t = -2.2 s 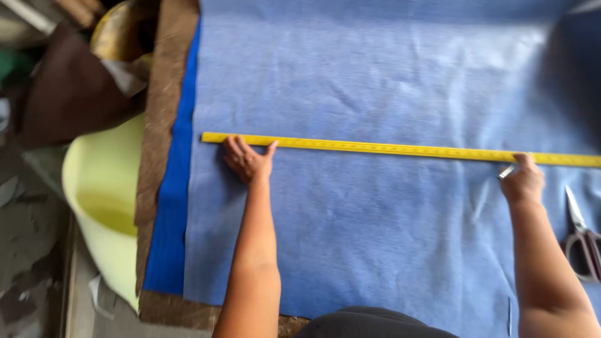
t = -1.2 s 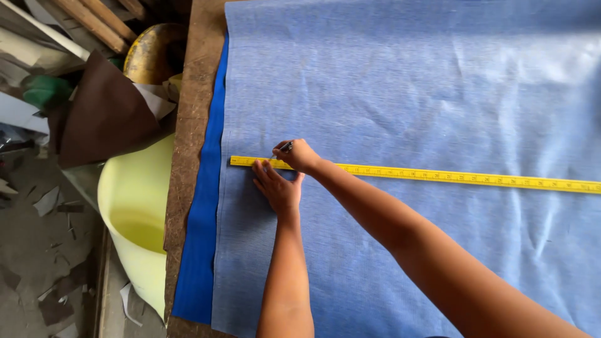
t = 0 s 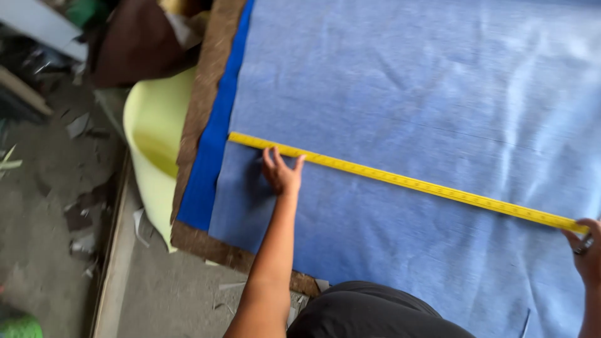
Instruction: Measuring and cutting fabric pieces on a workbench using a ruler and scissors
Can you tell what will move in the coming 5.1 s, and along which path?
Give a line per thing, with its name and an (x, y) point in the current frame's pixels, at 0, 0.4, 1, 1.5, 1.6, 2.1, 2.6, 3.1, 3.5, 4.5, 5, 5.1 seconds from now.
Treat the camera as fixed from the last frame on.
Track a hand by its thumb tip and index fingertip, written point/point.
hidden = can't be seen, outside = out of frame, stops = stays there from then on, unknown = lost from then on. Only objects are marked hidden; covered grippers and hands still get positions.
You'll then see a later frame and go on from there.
long yellow ruler: (418, 185) (409, 183) (390, 182) (413, 188) (404, 187) (386, 179) (407, 180) (393, 176) (378, 174) (389, 229) (370, 223) (375, 226)
silver pen: (584, 243) (576, 239) (564, 232) (580, 238) (578, 235) (577, 234) (449, 161) (292, 137) (592, 229) (565, 284) stops
left hand: (302, 156)/(274, 147) (312, 159)/(269, 147) (294, 152)/(267, 144) (306, 161)/(271, 150) (305, 161)/(270, 150) (310, 160)/(271, 147) (318, 160)/(277, 144) (316, 162)/(279, 145) (311, 157)/(270, 144) (298, 199)/(258, 185) stops

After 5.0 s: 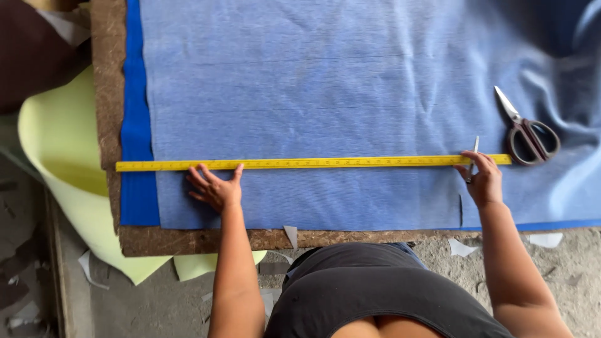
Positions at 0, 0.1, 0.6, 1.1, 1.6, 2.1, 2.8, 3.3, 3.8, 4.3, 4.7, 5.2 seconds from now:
long yellow ruler: (315, 163) (317, 164) (313, 164) (300, 161) (314, 163) (440, 211) (458, 178) (464, 179) (462, 151) (465, 152) (463, 166) (564, 178)
silver pen: (473, 160) (472, 159) (228, 145) (312, 156) (395, 157) (464, 285) (462, 291) (518, 255) (486, 99) (461, 91) (475, 271) (574, 231)
left hand: (243, 165)/(197, 164) (244, 165)/(198, 163) (247, 167)/(200, 166) (247, 167)/(203, 164) (239, 166)/(198, 162) (393, 152)/(389, 109) (437, 163)/(441, 121) (436, 167)/(437, 123) (438, 165)/(439, 122) (440, 165)/(442, 122) (444, 161)/(444, 120) (439, 217)/(451, 184)
right hand: (454, 164)/(463, 152) (453, 157)/(459, 147) (217, 143)/(221, 146) (305, 160)/(306, 159) (386, 171)/(388, 155) (432, 275)/(448, 275) (433, 287)/(444, 283) (502, 252)/(506, 243) (473, 99)/(473, 87) (447, 88)/(443, 84) (457, 258)/(453, 256) (535, 227)/(549, 233)

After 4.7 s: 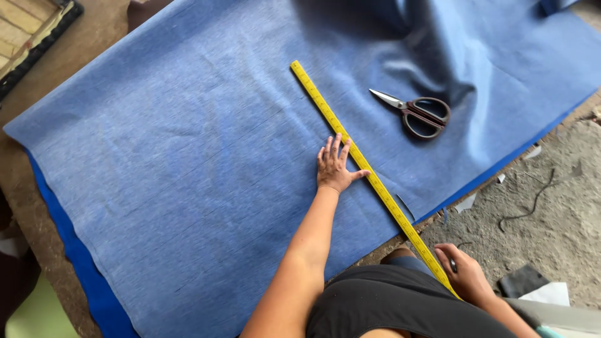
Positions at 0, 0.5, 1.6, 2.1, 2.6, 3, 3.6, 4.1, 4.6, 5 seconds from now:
long yellow ruler: (376, 183) (458, 152) (528, 120) stops
silver pen: (452, 263) (502, 181) (376, 66) stops
dark-handled scissors: (409, 110) (409, 110) (426, 136) (450, 264) (449, 262) (432, 254) (419, 240) (394, 204) (366, 166) (341, 150)
large blue fabric sheet: (286, 131) (286, 131) (286, 131) (286, 131) (286, 131) (286, 131) (292, 127) (290, 125) (291, 115) (285, 109)
left hand: (371, 173)/(349, 139) (392, 231)/(384, 195) (407, 236)/(398, 210) (402, 227)/(394, 204) (405, 230)/(393, 206) (399, 224)/(400, 226) (401, 226)/(402, 229) (403, 231)/(401, 237) (397, 236)/(398, 237) (390, 242)/(392, 240)
right hand: (434, 253)/(432, 251) (479, 189)/(493, 187) (424, 161)/(431, 129) (447, 263)/(441, 261) (440, 257)/(433, 255) (422, 255)/(420, 247) (409, 238)/(410, 238) (381, 196)/(387, 198) (348, 158)/(360, 162) (317, 144)/(335, 145)

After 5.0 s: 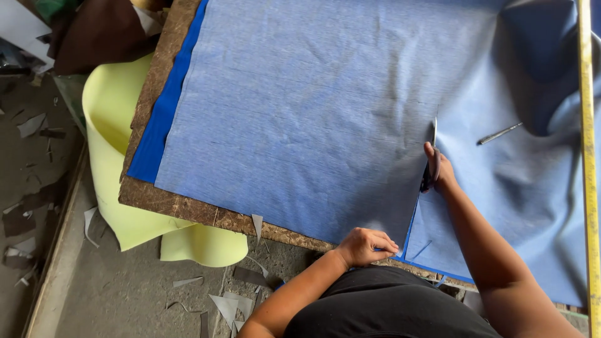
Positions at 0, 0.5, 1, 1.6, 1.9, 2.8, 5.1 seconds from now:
dark-handled scissors: (433, 153) (433, 132) (447, 208) (444, 203) (430, 199) (352, 182) (239, 142)
large blue fabric sheet: (399, 108) (389, 104) (393, 117) (390, 125) (388, 121) (350, 110) (406, 140)
blue fabric strip: hidden hidden hidden hidden hidden (304, 214) (278, 189)
left hand: (393, 253)/(396, 253) (393, 253)/(394, 251) (423, 221)/(402, 218) (407, 222)/(407, 224) (411, 224)/(412, 224) (424, 240)/(421, 241) (344, 168)/(349, 179)
right hand: (418, 136)/(421, 155) (416, 118)/(421, 132) (446, 216)/(449, 224) (441, 212)/(450, 217) (423, 208)/(428, 212) (346, 190)/(351, 189) (242, 156)/(244, 151)

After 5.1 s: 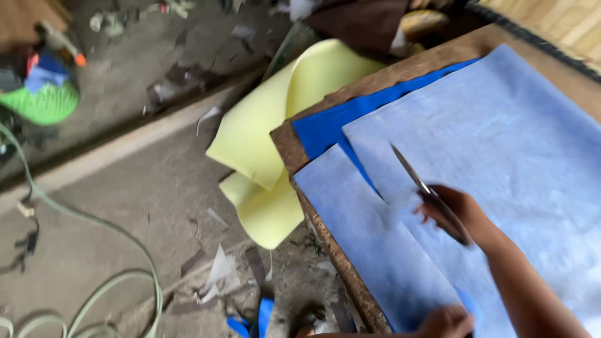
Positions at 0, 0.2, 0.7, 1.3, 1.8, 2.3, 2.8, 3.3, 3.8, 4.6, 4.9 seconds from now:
dark-handled scissors: (428, 192) (534, 321) outside outside outside outside outside outside outside outside outside
blue fabric strip: (380, 244) (385, 241) (453, 333) outside outside outside outside outside outside outside (593, 202)
left hand: (465, 296)/(458, 308) (462, 259)/(458, 273) outside outside outside outside outside outside outside outside (550, 184)/(586, 184)
right hand: (420, 205)/(419, 201) (500, 332)/(515, 303) outside outside outside outside outside outside outside outside outside

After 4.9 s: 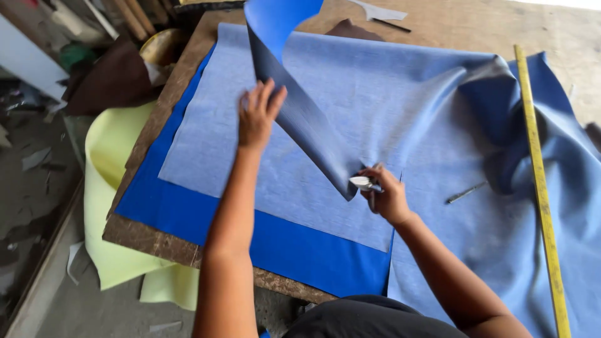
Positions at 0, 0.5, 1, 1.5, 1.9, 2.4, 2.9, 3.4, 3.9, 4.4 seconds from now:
dark-handled scissors: (369, 185) (354, 200) (368, 219) (370, 250) (369, 255) (367, 244) (369, 240) (366, 226) (364, 217) (364, 216)
blue fabric strip: (291, 103) (309, 102) (321, 110) stops
left hand: (272, 109)/(281, 95) (351, 201)/(350, 178) (356, 213)/(358, 188) (357, 218)/(358, 189) (356, 220)/(358, 190) (357, 220)/(358, 189) (357, 220)/(358, 189) (357, 221)/(356, 188) (356, 222)/(353, 185) (357, 221)/(352, 184)
right hand: (360, 185)/(362, 173) (354, 205)/(355, 197) (366, 224)/(370, 217) (359, 241)/(361, 255) (358, 245)/(363, 262) (355, 233)/(360, 250) (356, 230)/(364, 249) (352, 216)/(361, 233) (352, 207)/(361, 221) (349, 206)/(362, 225)

